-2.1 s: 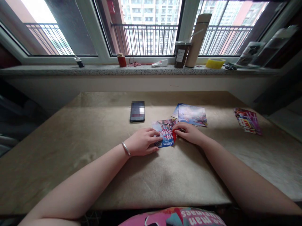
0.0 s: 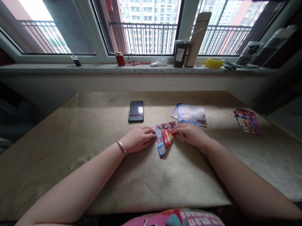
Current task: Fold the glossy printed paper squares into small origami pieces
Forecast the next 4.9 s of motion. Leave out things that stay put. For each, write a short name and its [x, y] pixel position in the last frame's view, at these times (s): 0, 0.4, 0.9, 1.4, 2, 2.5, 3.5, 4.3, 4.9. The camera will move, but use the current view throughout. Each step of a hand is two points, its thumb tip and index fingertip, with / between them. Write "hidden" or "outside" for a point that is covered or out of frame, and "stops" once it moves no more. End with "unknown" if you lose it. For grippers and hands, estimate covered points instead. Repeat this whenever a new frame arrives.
left hand: [153, 141]/[158, 138] [155, 143]/[160, 140] [153, 141]/[158, 139] [152, 140]/[156, 136] [156, 144]/[161, 135] [155, 141]/[158, 136] [153, 138]/[156, 137] [157, 138]/[156, 137] [162, 141]/[161, 134]
right hand: [176, 134]/[170, 135] [174, 132]/[169, 133] [173, 132]/[168, 132] [173, 136]/[166, 135] [173, 136]/[165, 134] [169, 137]/[164, 134] [168, 137]/[161, 131] [168, 138]/[162, 132] [168, 137]/[164, 135]

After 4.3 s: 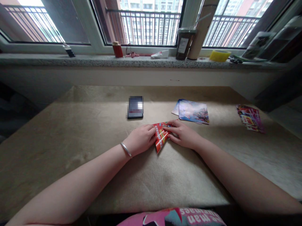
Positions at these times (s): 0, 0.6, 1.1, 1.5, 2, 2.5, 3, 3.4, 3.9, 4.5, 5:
glossy red and blue printed paper square: [161, 135] [163, 135] [163, 134] [164, 133] [165, 133] stops
left hand: [157, 136]/[156, 134] [162, 139]/[161, 132] [162, 140]/[162, 132] [162, 140]/[162, 132] [162, 141]/[168, 134] [163, 142]/[169, 137] stops
right hand: [168, 136]/[161, 129] [169, 135]/[164, 133] [167, 135]/[165, 133] [167, 134]/[166, 134] [169, 134]/[169, 134] [170, 134]/[169, 135] [172, 137]/[169, 139] [172, 136]/[173, 139] [175, 131]/[175, 133] [179, 125]/[178, 127] [180, 122]/[179, 123]

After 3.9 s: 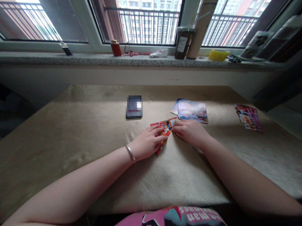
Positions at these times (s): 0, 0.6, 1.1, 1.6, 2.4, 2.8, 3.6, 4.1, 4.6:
left hand: [162, 143]/[167, 138] [161, 143]/[167, 138] [162, 143]/[168, 139] [162, 143]/[169, 139] [161, 151]/[170, 140] [154, 138]/[162, 136] [158, 138]/[165, 132] [155, 135]/[156, 134] [151, 137]/[150, 135]
right hand: [174, 130]/[174, 132] [178, 124]/[177, 126] [179, 122]/[178, 123] [181, 120]/[180, 121] [171, 132]/[167, 131] [172, 132]/[169, 131] [169, 134]/[163, 134] stops

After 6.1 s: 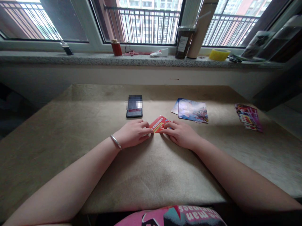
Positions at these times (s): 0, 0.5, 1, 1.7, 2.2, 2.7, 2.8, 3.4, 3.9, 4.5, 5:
glossy red and blue printed paper square: [159, 125] [160, 126] [162, 126] [164, 127] [164, 125] [162, 128] [161, 130] [162, 133] [165, 131] stops
left hand: [150, 136]/[155, 133] [148, 134]/[150, 136] [144, 133]/[146, 136] [145, 132]/[146, 134] [152, 131]/[156, 125] [155, 140]/[157, 131] [155, 141]/[159, 132] [155, 138]/[157, 126] [154, 141]/[162, 138] [155, 143]/[162, 139] [157, 142]/[163, 134]
right hand: [168, 134]/[160, 133] [175, 133]/[169, 134] [183, 132]/[177, 136] [195, 129]/[188, 134] [180, 130]/[177, 127] [176, 126]/[173, 125] [175, 126]/[173, 126] [169, 131]/[167, 122] [168, 142]/[165, 126] [168, 145]/[164, 122] [170, 141]/[164, 123]

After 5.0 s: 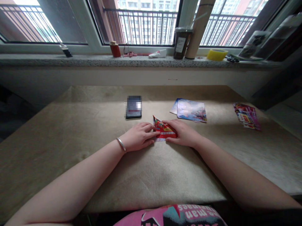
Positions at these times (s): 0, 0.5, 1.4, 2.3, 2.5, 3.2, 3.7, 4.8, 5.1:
left hand: [154, 141]/[160, 134] [153, 142]/[162, 133] [154, 141]/[160, 133] [155, 144]/[160, 133] [155, 144]/[159, 133] [155, 143]/[155, 128] [153, 139]/[154, 127] [154, 145]/[160, 138] [155, 143]/[161, 139]
right hand: [167, 140]/[161, 123] [170, 133]/[164, 122] [177, 120]/[175, 122] [168, 133]/[161, 131] [168, 134]/[160, 130] [171, 133]/[166, 131] [174, 142]/[165, 133] [176, 129]/[178, 133] [175, 128]/[174, 130]

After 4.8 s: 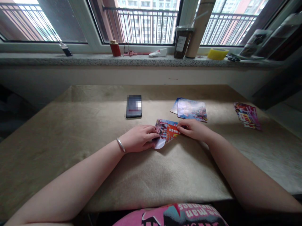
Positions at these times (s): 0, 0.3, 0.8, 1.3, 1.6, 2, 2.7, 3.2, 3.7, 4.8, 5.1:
glossy red and blue printed paper square: [166, 132] [165, 133] [164, 135] [162, 135] stops
left hand: [155, 144]/[161, 137] [156, 142]/[162, 138] [155, 140]/[165, 134] [155, 140]/[164, 136] [155, 140]/[163, 136] [152, 135]/[157, 134] [150, 138]/[157, 138] [151, 135]/[157, 133] [151, 134]/[156, 133] [157, 137]/[157, 133] [160, 139]/[161, 129]
right hand: [178, 128]/[179, 133] [176, 127]/[175, 129] [171, 126]/[171, 129] [170, 130]/[165, 130] [170, 135]/[166, 135] [168, 134]/[164, 133] [165, 134]/[157, 131] [163, 134]/[156, 129] [162, 134]/[155, 129] [162, 134]/[159, 130] [163, 133]/[159, 131]

